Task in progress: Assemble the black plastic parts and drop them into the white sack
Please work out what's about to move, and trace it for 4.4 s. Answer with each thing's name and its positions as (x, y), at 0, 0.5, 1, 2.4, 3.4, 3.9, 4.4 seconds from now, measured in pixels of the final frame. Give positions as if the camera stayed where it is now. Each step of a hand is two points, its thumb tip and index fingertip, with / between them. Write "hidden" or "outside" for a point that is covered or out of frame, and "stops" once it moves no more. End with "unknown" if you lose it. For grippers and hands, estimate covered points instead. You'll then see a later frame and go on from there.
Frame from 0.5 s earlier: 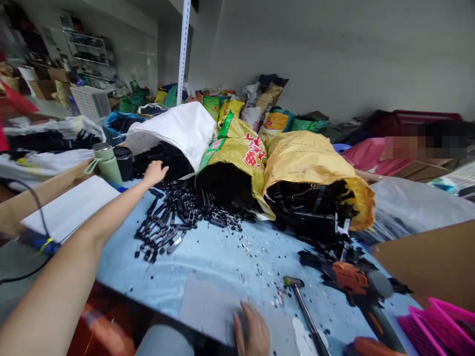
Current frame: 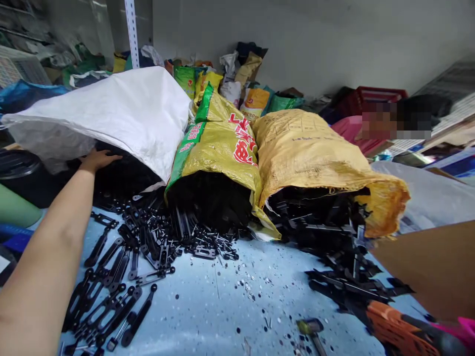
left hand: (123, 158)/(105, 157) (121, 196)/(115, 195) (116, 260)/(105, 246) outside outside outside outside

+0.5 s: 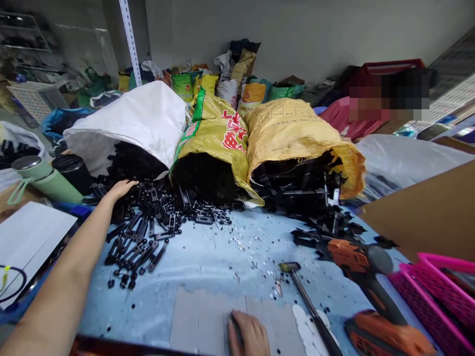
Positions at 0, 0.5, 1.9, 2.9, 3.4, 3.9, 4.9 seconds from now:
black plastic channel piece: hidden hidden (240, 274) (220, 331) (229, 344) (226, 343) (214, 328)
black plastic link arm: hidden hidden (199, 330) (194, 341) outside hidden hidden
left hand: (139, 182)/(135, 182) (143, 212)/(133, 208) (202, 335)/(205, 321) (201, 343)/(203, 311) outside/(217, 324) (217, 349)/(224, 319) (209, 332)/(218, 312)
right hand: (231, 323)/(230, 312) (230, 333)/(226, 318) (230, 263)/(228, 247) (223, 342)/(212, 294) outside/(220, 311) outside/(221, 307) (305, 287)/(302, 271)

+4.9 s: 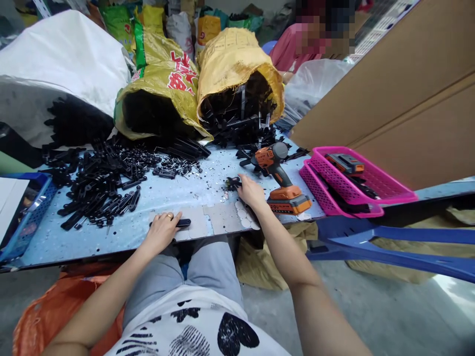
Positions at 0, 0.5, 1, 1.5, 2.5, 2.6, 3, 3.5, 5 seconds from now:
black plastic channel piece: (180, 223) (180, 220) (182, 221) (180, 222) (182, 220) (182, 220) (181, 221) (182, 221) (180, 212)
long black plastic bracket: (234, 184) (205, 211) (203, 229) (199, 227) (212, 223) (212, 223) (212, 223) (202, 225) (207, 208)
left hand: (176, 225)/(182, 214) (179, 224)/(180, 216) (192, 230)/(188, 216) (193, 234)/(186, 220) (171, 194)/(170, 192) (161, 203)/(162, 202) (160, 220)/(162, 221) (168, 226)/(172, 217) (186, 220)/(186, 207)
right hand: (241, 184)/(240, 176) (206, 214)/(204, 207) (202, 233)/(206, 228) (199, 231)/(203, 226) (200, 170)/(198, 167) (200, 173)/(197, 171) (201, 210)/(202, 210) (200, 217)/(197, 221) (236, 204)/(238, 206)

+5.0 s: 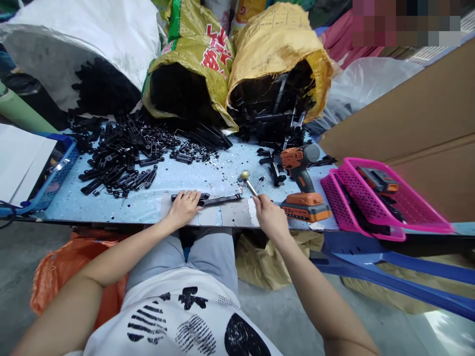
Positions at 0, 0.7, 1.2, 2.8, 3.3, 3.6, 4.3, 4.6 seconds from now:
small hammer with black grip: (255, 194) (272, 205) stops
black plastic channel piece: (194, 198) (195, 228) (201, 222) (184, 167) stops
long black plastic bracket: (222, 200) (216, 229) (214, 229) (184, 174) stops
black plastic channel piece: hidden hidden hidden (197, 195) (186, 191) (198, 209) (193, 206) (193, 204)
black plastic link arm: hidden hidden hidden (185, 195) (184, 205) (184, 210) (183, 220) (184, 221)
long black plastic bracket: hidden hidden hidden (277, 169) (277, 169) (280, 170) (230, 209) (221, 213)
left hand: (200, 207)/(201, 195) (194, 219)/(187, 223) (198, 232)/(209, 200) (186, 197)/(189, 186) (182, 194)/(182, 182) (189, 208)/(201, 198) (192, 209)/(195, 201) (196, 207)/(199, 200)
right hand: (254, 201)/(255, 203) (221, 241)/(226, 227) (206, 194)/(196, 182) (197, 198)/(191, 184) (190, 196)/(186, 181) (269, 173)/(269, 165) (230, 206)/(226, 196) (224, 217)/(222, 211)

